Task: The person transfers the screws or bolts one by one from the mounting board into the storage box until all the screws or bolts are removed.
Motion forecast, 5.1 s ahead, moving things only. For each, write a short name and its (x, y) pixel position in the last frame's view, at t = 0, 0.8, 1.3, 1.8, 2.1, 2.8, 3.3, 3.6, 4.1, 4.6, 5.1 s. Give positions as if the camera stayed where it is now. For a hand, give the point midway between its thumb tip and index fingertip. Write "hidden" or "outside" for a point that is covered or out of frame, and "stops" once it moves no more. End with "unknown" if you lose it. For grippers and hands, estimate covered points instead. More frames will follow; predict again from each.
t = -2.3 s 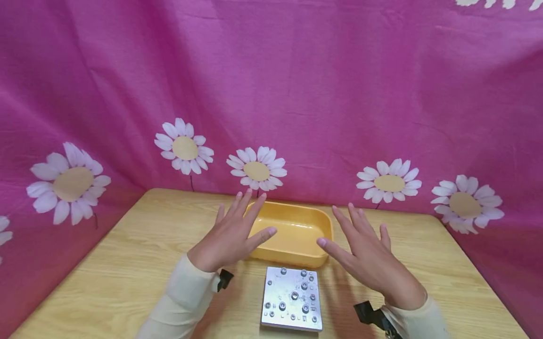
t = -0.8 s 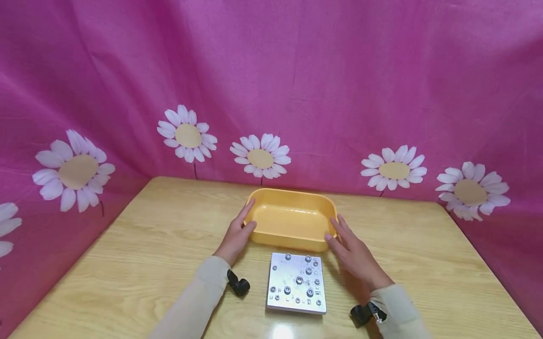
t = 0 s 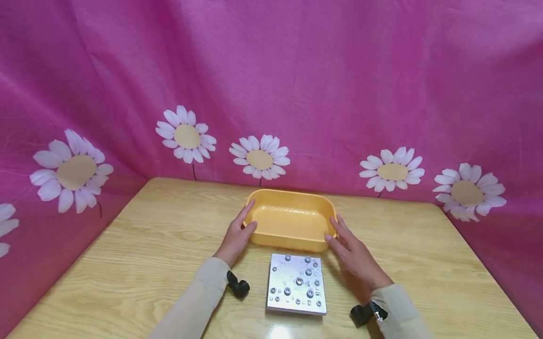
right hand: (329, 224) (329, 224) (329, 223) (330, 222) (330, 223) (330, 223) (330, 223) (334, 220) (333, 233) (323, 259) (318, 261)

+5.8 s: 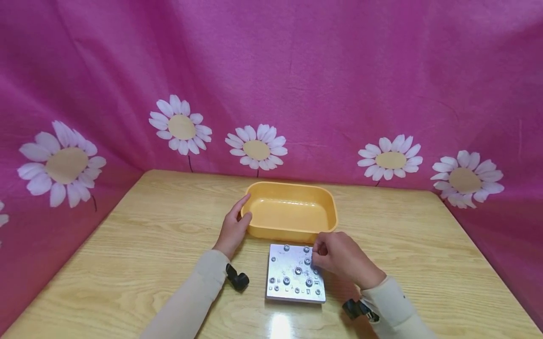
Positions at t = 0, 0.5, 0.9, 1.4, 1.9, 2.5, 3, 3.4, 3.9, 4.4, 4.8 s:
small silver screw: (315, 253) (314, 253) (315, 252) (314, 252) (313, 252) (309, 245) (300, 219) (302, 217) (301, 218) (312, 231) (312, 231)
right hand: (315, 253) (315, 250) (316, 250) (314, 252) (314, 250) (313, 238) (308, 217) (306, 216) (306, 217) (306, 216) (312, 214)

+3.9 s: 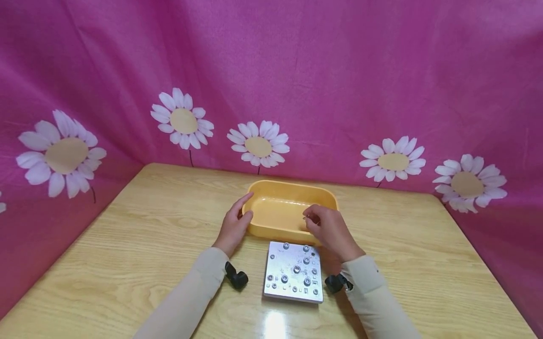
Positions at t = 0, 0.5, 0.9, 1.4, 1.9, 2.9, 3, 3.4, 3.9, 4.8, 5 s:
small silver screw: (305, 218) (319, 233) stops
right hand: (306, 216) (306, 215) (313, 213) (321, 249) (318, 265) stops

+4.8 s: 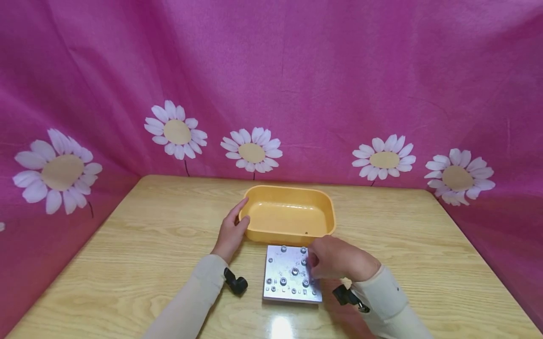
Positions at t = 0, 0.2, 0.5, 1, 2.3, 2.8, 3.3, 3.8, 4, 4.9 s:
medium silver screw: (312, 270) (312, 270) (312, 268) (311, 266) (299, 229) (296, 221) (298, 218) (297, 220) (320, 231) (320, 231)
right hand: (314, 268) (313, 266) (312, 264) (312, 262) (301, 226) (299, 217) (299, 219) (297, 220) (297, 220) (300, 215)

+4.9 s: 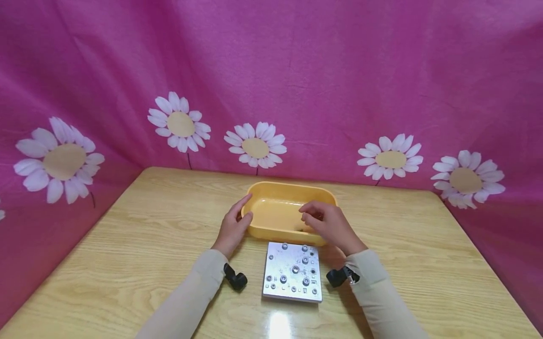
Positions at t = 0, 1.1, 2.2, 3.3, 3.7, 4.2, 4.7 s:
right hand: (303, 213) (303, 259) (318, 286) (319, 286) (324, 279) (321, 277) (320, 278)

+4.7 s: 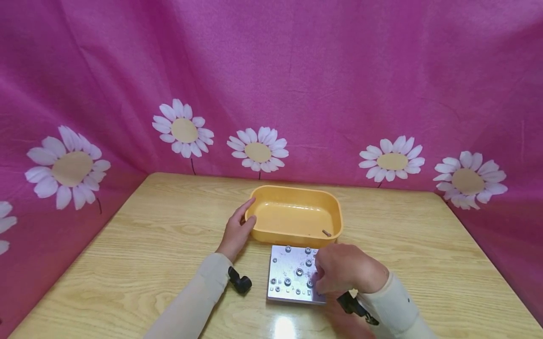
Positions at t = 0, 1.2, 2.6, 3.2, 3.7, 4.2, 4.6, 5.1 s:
small silver screw: (318, 290) (305, 249) (303, 224) (305, 232) stops
right hand: (324, 280) (312, 242) (309, 220) (309, 211) (311, 219) (303, 258) (301, 268) (300, 269)

